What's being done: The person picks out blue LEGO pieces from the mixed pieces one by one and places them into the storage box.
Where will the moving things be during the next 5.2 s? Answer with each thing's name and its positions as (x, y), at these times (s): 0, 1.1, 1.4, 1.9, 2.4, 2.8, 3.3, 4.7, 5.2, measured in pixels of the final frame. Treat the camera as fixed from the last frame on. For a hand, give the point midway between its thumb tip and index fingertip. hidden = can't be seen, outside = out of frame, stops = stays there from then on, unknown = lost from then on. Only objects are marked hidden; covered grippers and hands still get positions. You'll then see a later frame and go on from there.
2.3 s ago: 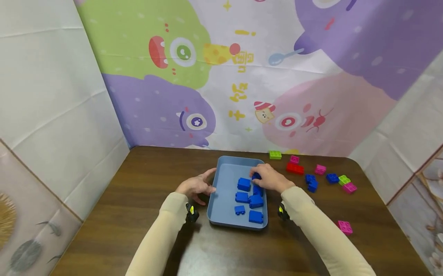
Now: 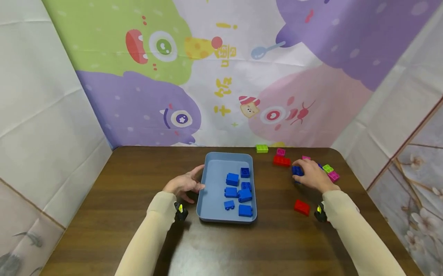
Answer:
small blue LEGO brick: hidden (296, 179) (291, 177) (263, 172) (228, 189) (216, 204) (215, 208) stops
right hand: (287, 169) (285, 181) (280, 178) (252, 174) (220, 190) (209, 205) (208, 212) (225, 183) (271, 164)

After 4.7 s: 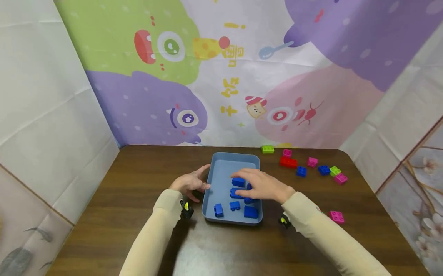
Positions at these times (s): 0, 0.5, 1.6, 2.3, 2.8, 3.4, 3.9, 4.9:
small blue LEGO brick: (302, 172) hidden (300, 170) (290, 165) (267, 160) (251, 159) (248, 163) (248, 165)
right hand: (231, 184) (277, 165) (290, 169) (280, 164) (258, 159) (243, 160) (242, 162) (242, 165)

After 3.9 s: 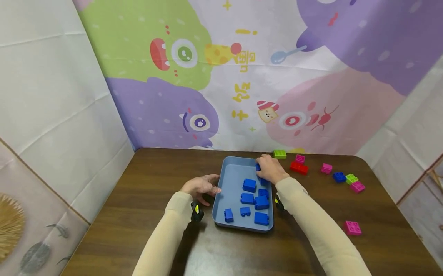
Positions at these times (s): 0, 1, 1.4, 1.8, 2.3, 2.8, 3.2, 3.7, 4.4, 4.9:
small blue LEGO brick: (339, 177) (339, 177) (339, 177) (339, 177) (338, 176) (336, 174) (334, 177) (332, 181) (310, 165) (277, 161)
right hand: (253, 166) (253, 169) (260, 164) (288, 162) (312, 166) (326, 172) (324, 176) (319, 179) (298, 166) (267, 161)

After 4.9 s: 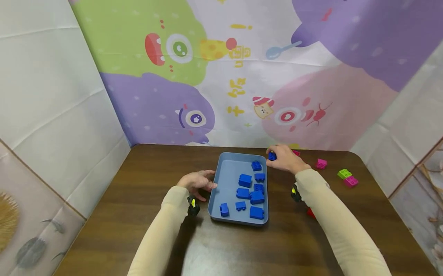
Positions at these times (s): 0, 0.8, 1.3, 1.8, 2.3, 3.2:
small blue LEGO brick: (273, 156) (241, 165) (232, 169) stops
right hand: (263, 157) (233, 166) (225, 169) (223, 168) (227, 163) (280, 159)

